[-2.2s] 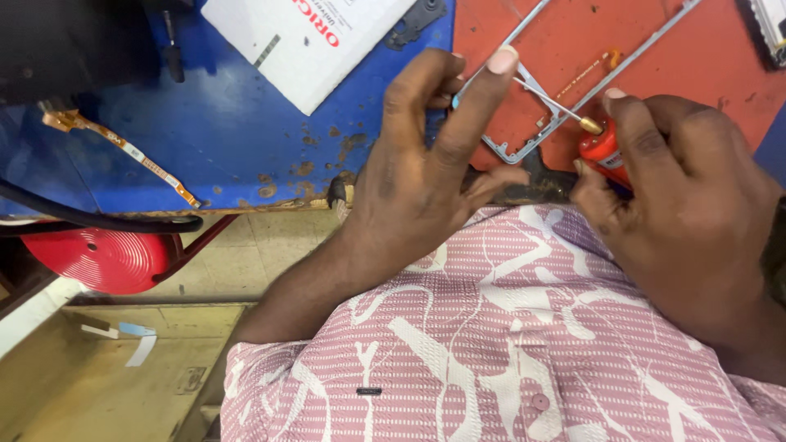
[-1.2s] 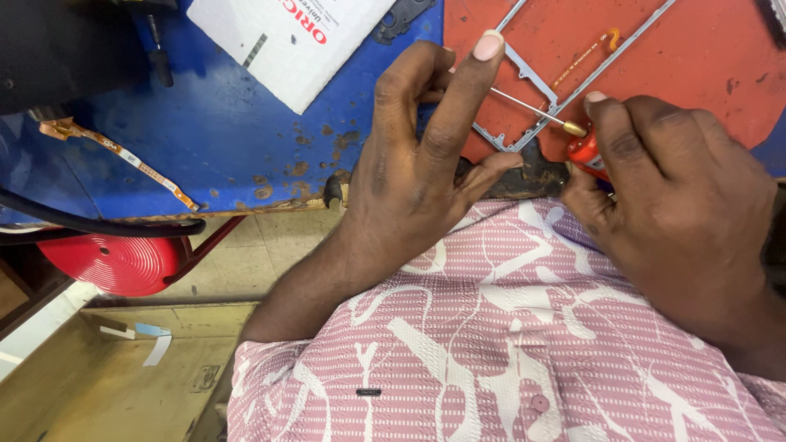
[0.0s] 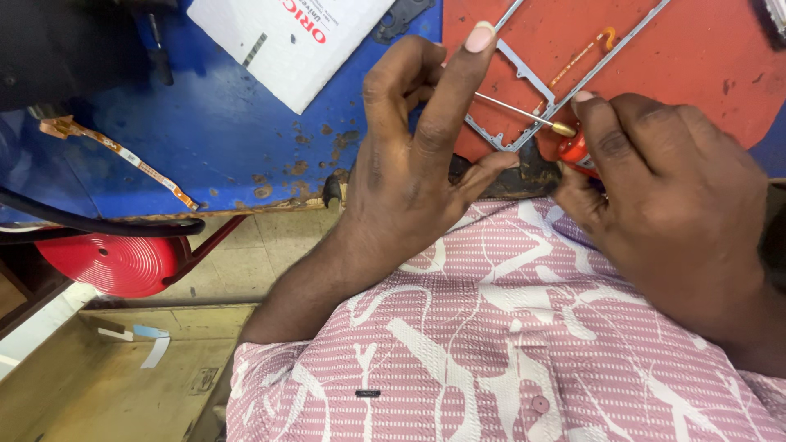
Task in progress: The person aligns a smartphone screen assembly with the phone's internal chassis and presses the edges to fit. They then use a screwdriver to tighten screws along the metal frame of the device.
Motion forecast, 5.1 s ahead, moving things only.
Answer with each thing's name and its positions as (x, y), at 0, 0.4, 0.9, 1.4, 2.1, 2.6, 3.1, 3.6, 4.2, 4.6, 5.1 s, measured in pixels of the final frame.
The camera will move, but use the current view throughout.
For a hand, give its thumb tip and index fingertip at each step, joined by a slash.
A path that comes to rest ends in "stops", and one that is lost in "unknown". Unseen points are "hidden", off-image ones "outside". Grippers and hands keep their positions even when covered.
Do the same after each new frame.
silver-blue phone frame: (550, 49) (552, 47) (553, 47) (555, 37) (555, 37) (555, 37) (560, 30) (556, 76) (566, 83) (568, 84) (565, 90)
red bottle with needle tip: (581, 152) (586, 151) (577, 152) (618, 135) (583, 222) (700, 195) (745, 138) (723, 159) (703, 169) (682, 177) (680, 182)
left hand: (516, 165)/(473, 67) (516, 162)/(476, 66) (516, 160)/(475, 66) (520, 166)/(477, 63) (458, 184)/(458, 176) (317, 159)/(320, 145) (526, 154)/(493, 43) (469, 153)/(493, 50) (468, 158)/(486, 75) (468, 157)/(505, 110) (481, 153)/(522, 146)
right hand: (565, 176)/(586, 99) (565, 179)/(587, 98) (565, 177)/(585, 103) (589, 162)/(612, 88) (581, 242)/(569, 183) (646, 214)/(670, 142) (689, 147)/(747, 87) (684, 161)/(721, 110) (682, 178)/(708, 125) (675, 177)/(697, 139) (683, 178)/(695, 143)

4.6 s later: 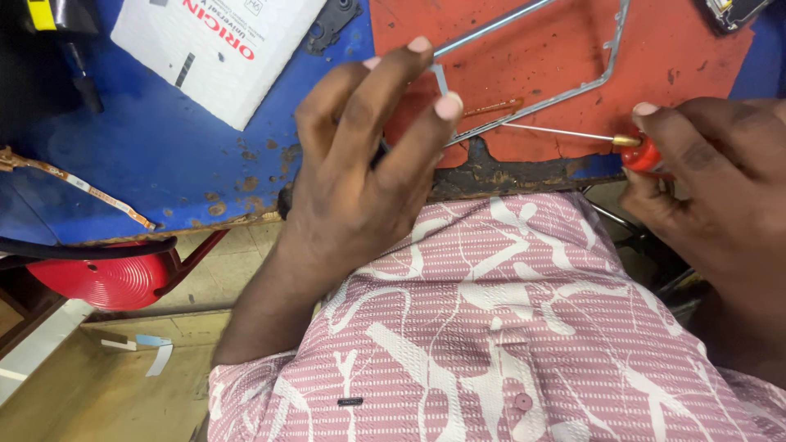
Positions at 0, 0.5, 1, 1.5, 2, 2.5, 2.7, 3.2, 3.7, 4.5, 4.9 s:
silver-blue phone frame: (497, 76) (496, 82) (496, 83) (491, 81) (489, 77) (489, 79) (491, 78) (489, 80) (481, 76) (497, 88) (492, 88)
red bottle with needle tip: (646, 156) (642, 162) (638, 165) (635, 166) (636, 159) (623, 162) (622, 163) (597, 176) (594, 178) (701, 146) (692, 144)
left hand: (425, 154)/(443, 106) (436, 149)/(467, 141) (436, 151)/(468, 142) (450, 147)/(464, 146) (447, 145)/(458, 148) (446, 146)/(459, 148) (446, 145)/(460, 150) (439, 153)/(459, 149) (419, 147)/(440, 137) (413, 159)/(416, 80) (421, 154)/(412, 82)
right hand: (642, 156)/(656, 117) (647, 158)/(652, 121) (645, 157)/(644, 119) (632, 168)/(643, 126) (626, 174)/(646, 118) (616, 172)/(634, 118) (615, 173)/(629, 116) (583, 192)/(604, 133) (590, 195)/(604, 134) (674, 159)/(694, 108) (669, 167)/(682, 111)

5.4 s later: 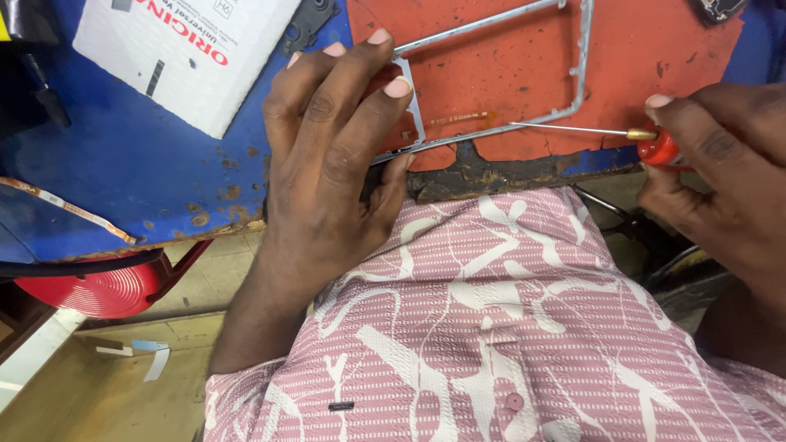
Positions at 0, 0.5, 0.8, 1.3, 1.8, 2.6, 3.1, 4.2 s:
silver-blue phone frame: (467, 81) (481, 72) (485, 77) (487, 74) (485, 76) (487, 76) (486, 75) (469, 81)
red bottle with needle tip: (663, 150) (721, 124) (721, 126) (725, 123) (722, 116) (744, 108) (730, 107) (704, 113)
left hand: (411, 146)/(392, 96) (407, 149)/(400, 83) (407, 152)/(407, 75) (412, 149)/(412, 70) (416, 147)/(409, 67) (412, 151)/(414, 69) (411, 150)/(411, 67) (492, 135)/(498, 46)
right hand: (646, 151)/(654, 100) (690, 143)/(709, 94) (690, 150)/(680, 137) (703, 129)/(697, 102) (713, 124)/(703, 102) (714, 121)/(707, 97) (706, 120)/(705, 89) (682, 132)/(688, 69)

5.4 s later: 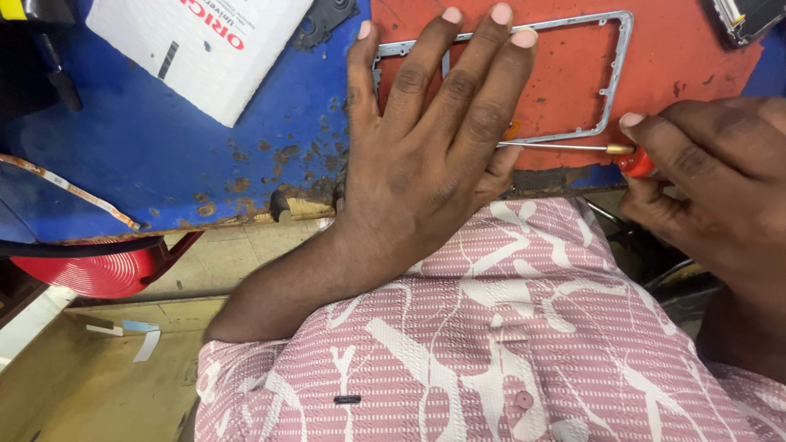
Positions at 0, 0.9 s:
right hand: (650, 151)/(637, 117) (622, 143)/(616, 115)

